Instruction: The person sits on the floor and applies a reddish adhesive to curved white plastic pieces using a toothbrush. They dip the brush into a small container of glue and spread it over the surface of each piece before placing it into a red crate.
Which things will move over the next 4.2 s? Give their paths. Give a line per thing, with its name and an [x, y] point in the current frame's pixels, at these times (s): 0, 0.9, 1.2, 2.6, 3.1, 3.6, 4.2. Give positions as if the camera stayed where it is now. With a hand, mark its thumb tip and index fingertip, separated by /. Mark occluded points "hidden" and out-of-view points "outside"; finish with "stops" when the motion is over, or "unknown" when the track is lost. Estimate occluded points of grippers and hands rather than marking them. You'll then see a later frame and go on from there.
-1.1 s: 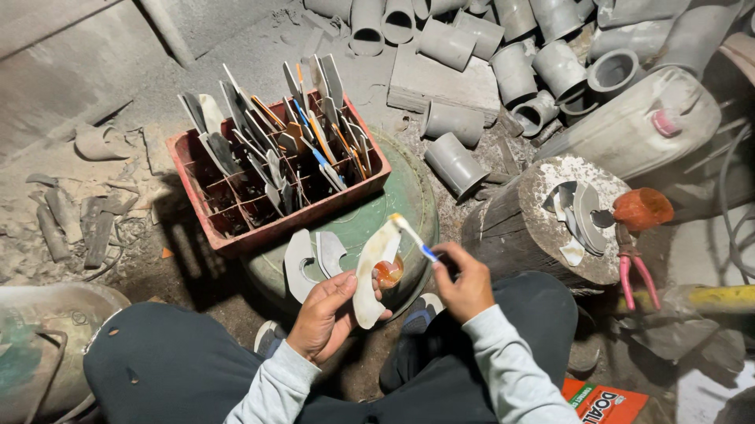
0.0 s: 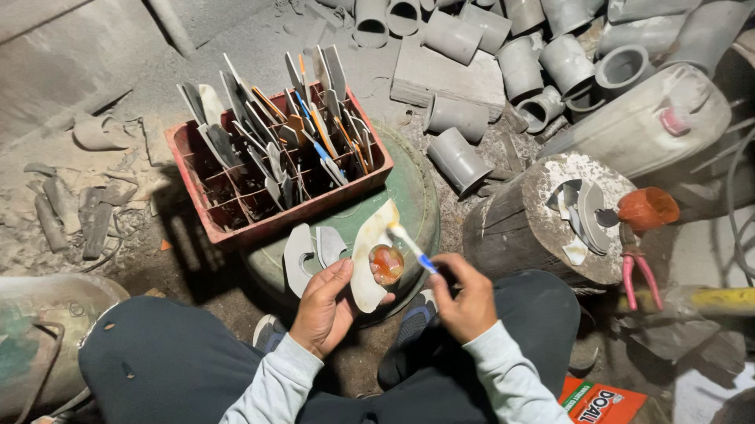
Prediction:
curved white plastic piece: [363, 257] [359, 256] [361, 260] [369, 262] [370, 262] [374, 269] [346, 265]
blue and white toothbrush: [420, 254] [412, 261] [412, 263] [407, 267] [459, 225] [454, 256] [487, 213]
left hand: [344, 264]/[369, 258] [343, 265]/[367, 256] [343, 266]/[368, 259] [349, 271]/[373, 266] [347, 274]/[375, 267] [347, 285]/[381, 281] [323, 287]/[357, 274]
right hand: [434, 276]/[433, 262] [427, 279]/[427, 265] [432, 281]/[430, 268] [425, 282]/[421, 268] [474, 245]/[476, 232] [466, 281]/[468, 266] [490, 236]/[491, 225]

